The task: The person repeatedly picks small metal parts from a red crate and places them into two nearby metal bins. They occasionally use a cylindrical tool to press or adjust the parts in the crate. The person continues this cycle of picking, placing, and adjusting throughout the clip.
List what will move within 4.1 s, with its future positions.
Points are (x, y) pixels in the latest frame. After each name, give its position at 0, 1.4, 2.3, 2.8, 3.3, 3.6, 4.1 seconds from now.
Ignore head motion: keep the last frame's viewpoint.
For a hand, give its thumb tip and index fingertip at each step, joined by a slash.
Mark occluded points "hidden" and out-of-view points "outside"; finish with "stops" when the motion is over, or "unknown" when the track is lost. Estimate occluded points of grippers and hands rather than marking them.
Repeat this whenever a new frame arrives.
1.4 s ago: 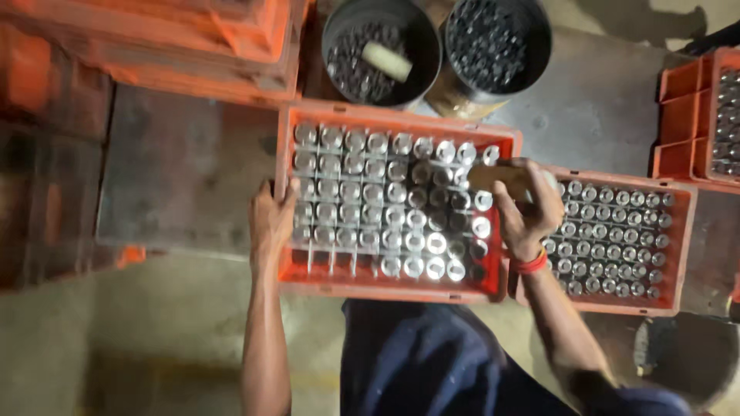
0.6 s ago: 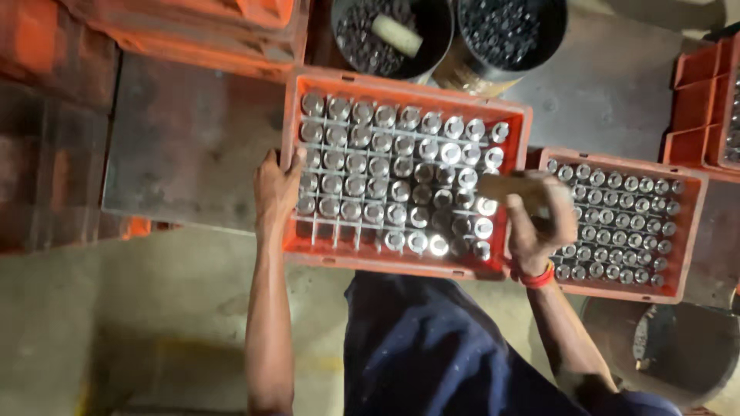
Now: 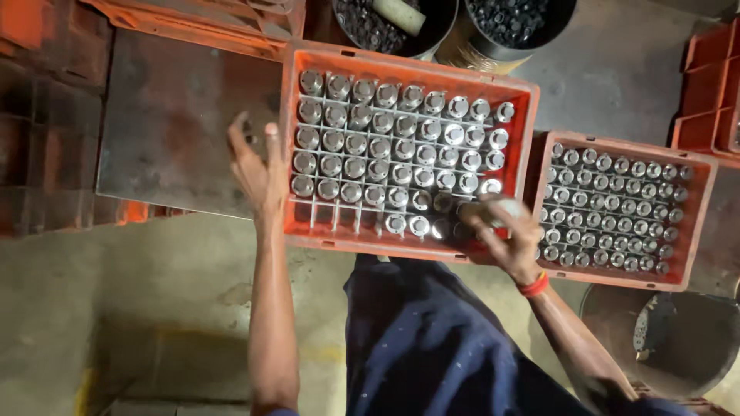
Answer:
cream cylindrical pressing tool: (488, 213) (439, 191) (443, 171) (465, 135) (477, 96) (489, 86) (432, 63)
left hand: (276, 127)/(246, 116) (256, 185)/(244, 183) (278, 201)/(253, 180) (276, 201)/(246, 183) (271, 199)/(244, 182) (271, 199)/(248, 182) (274, 200)/(257, 183)
right hand: (482, 220)/(497, 204) (419, 204)/(428, 180) (439, 180)/(457, 153) (457, 137)/(470, 123) (452, 111)/(470, 87) (474, 91)/(486, 68) (406, 71)/(418, 50)

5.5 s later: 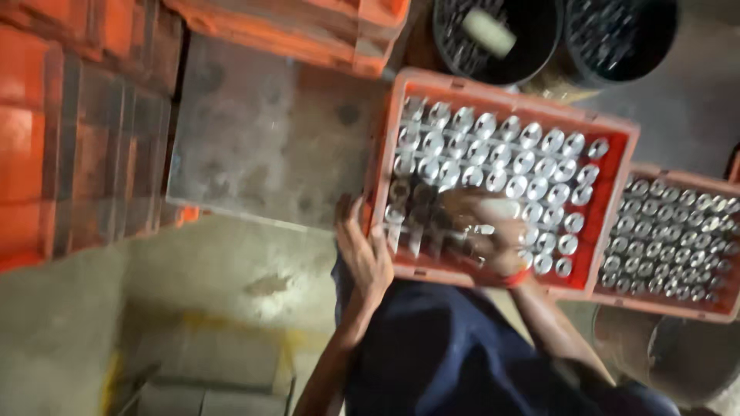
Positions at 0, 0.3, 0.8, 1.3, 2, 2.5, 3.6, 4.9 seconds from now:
cream cylindrical pressing tool: (480, 208) (501, 204) (497, 234) (479, 207) (455, 201) (466, 165) (479, 98) (498, 135)
left hand: (378, 223)/(357, 198) (376, 223)/(354, 197) (374, 223)/(353, 198) (380, 226)/(360, 197) (378, 228)/(365, 199) (383, 229)/(370, 199) (378, 230)/(367, 200) (363, 221)/(348, 195)
right hand: (475, 209)/(487, 194) (496, 216)/(516, 197) (490, 246)/(503, 227) (457, 214)/(470, 193) (438, 215)/(447, 196) (460, 169)/(476, 153) (470, 101)/(487, 74) (474, 149)/(493, 120)

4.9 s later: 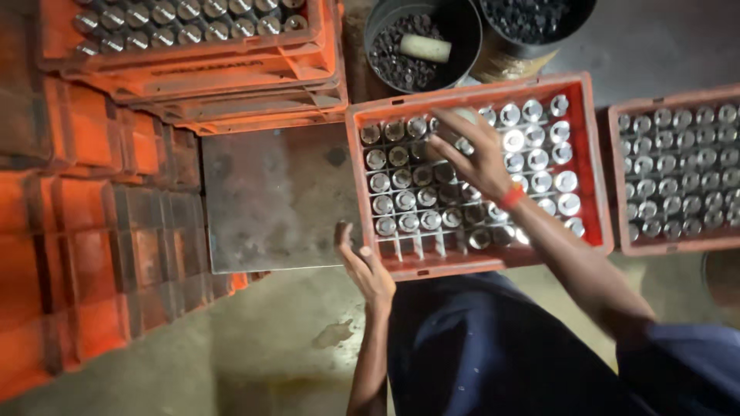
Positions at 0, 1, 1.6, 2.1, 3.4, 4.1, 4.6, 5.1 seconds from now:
cream cylindrical pressing tool: (453, 127) (524, 142) (521, 10) (543, 23) stops
bright red crate of metal parts: (474, 176) (474, 176) (459, 196) (449, 198) stops
dull red crate of metal parts: (688, 173) (688, 173) (688, 173) (688, 173) (680, 199) outside outside outside
left hand: (365, 243)/(349, 225) (326, 237)/(320, 229) (355, 185)/(329, 185) (372, 166)/(340, 165) (643, 159)/(645, 163) outside (470, 186)/(460, 189) (349, 167)/(320, 165)
right hand: (439, 147)/(442, 116) (511, 162)/(513, 139) (504, 25)/outside (710, 118)/(734, 104) outside/(722, 251) outside (635, 185)/(624, 174) (532, 187)/(526, 174)

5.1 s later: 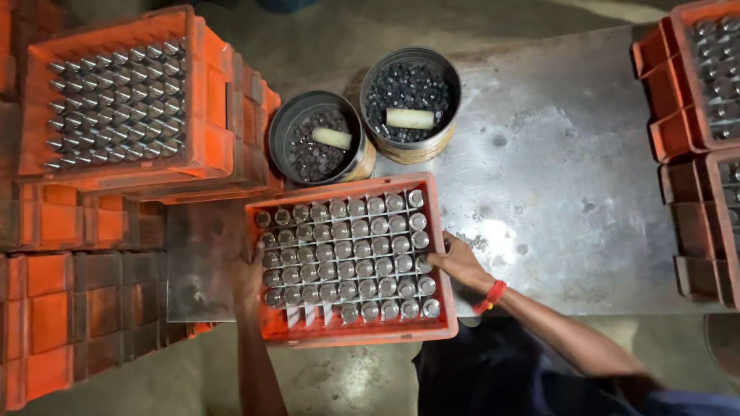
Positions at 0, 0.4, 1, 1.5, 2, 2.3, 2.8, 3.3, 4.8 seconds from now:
bright red crate of metal parts: (349, 261) (353, 287) (530, 305) outside outside outside outside hidden hidden
left hand: (261, 238)/(243, 234) (272, 239)/(265, 265) (415, 300)/(413, 295) (626, 250)/(600, 236) outside/(701, 211) (713, 229)/(681, 224) (498, 263)/(498, 253) (305, 298)/(300, 298) (296, 248)/(291, 248)
right hand: (427, 257)/(432, 242) (441, 311)/(441, 285) (634, 272)/(632, 277) outside outside outside (699, 282)/(699, 268) (451, 245)/(455, 219) (406, 50)/(421, 59)

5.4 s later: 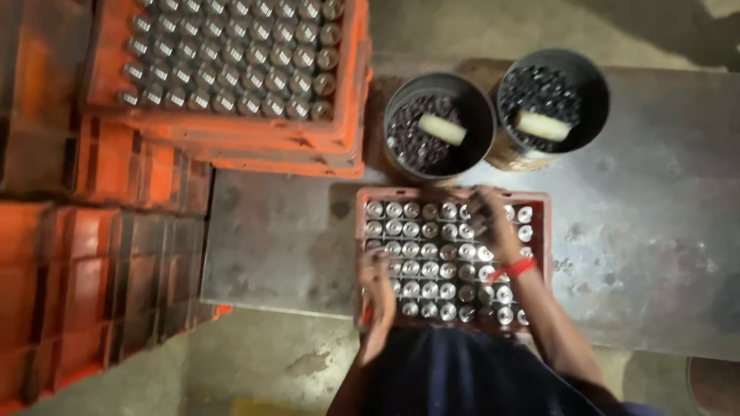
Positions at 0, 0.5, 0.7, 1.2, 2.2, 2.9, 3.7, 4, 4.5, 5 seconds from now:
handful of small black parts: (478, 208) (382, 290) (364, 294) (359, 292) (365, 288) (379, 277) (372, 269) (359, 280) (379, 271) (367, 280)
left hand: (379, 256)/(385, 249) (384, 266)/(396, 262) (349, 276)/(361, 275) (347, 278)/(358, 278) (351, 273)/(363, 272) (375, 266)/(374, 257) (370, 259)/(375, 251) (352, 263)/(362, 262) (381, 258)/(383, 257) (357, 262)/(366, 264)
right hand: (485, 190)/(476, 198) (381, 281)/(379, 275) (383, 270)/(383, 261) (382, 270)/(379, 269) (382, 265)/(380, 257) (383, 269)/(378, 260) (382, 258)/(379, 254) (388, 227)/(386, 222) (386, 271)/(378, 260) (387, 210)/(376, 201)

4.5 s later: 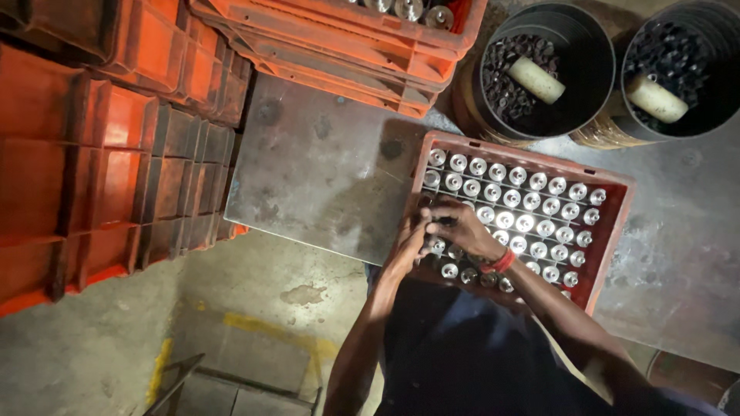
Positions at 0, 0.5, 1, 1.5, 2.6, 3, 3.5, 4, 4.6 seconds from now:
handful of small black parts: (416, 223) (401, 229) (419, 257) (412, 254) (415, 233) (421, 236) (436, 226) (429, 232) (435, 230)
left hand: (422, 210)/(423, 209) (395, 209)/(403, 213) (410, 238)/(416, 231) (404, 239)/(413, 241) (420, 219)/(428, 215) (414, 216)/(423, 215) (436, 213)/(434, 202) (421, 206)/(431, 213) (426, 209)/(417, 198)
right hand: (430, 225)/(424, 211) (440, 160)/(430, 148) (442, 232)/(439, 222) (441, 248)/(436, 228) (439, 219)/(440, 209) (449, 208)/(449, 198) (447, 209)/(441, 207) (448, 175)/(452, 166) (440, 228)/(438, 220)

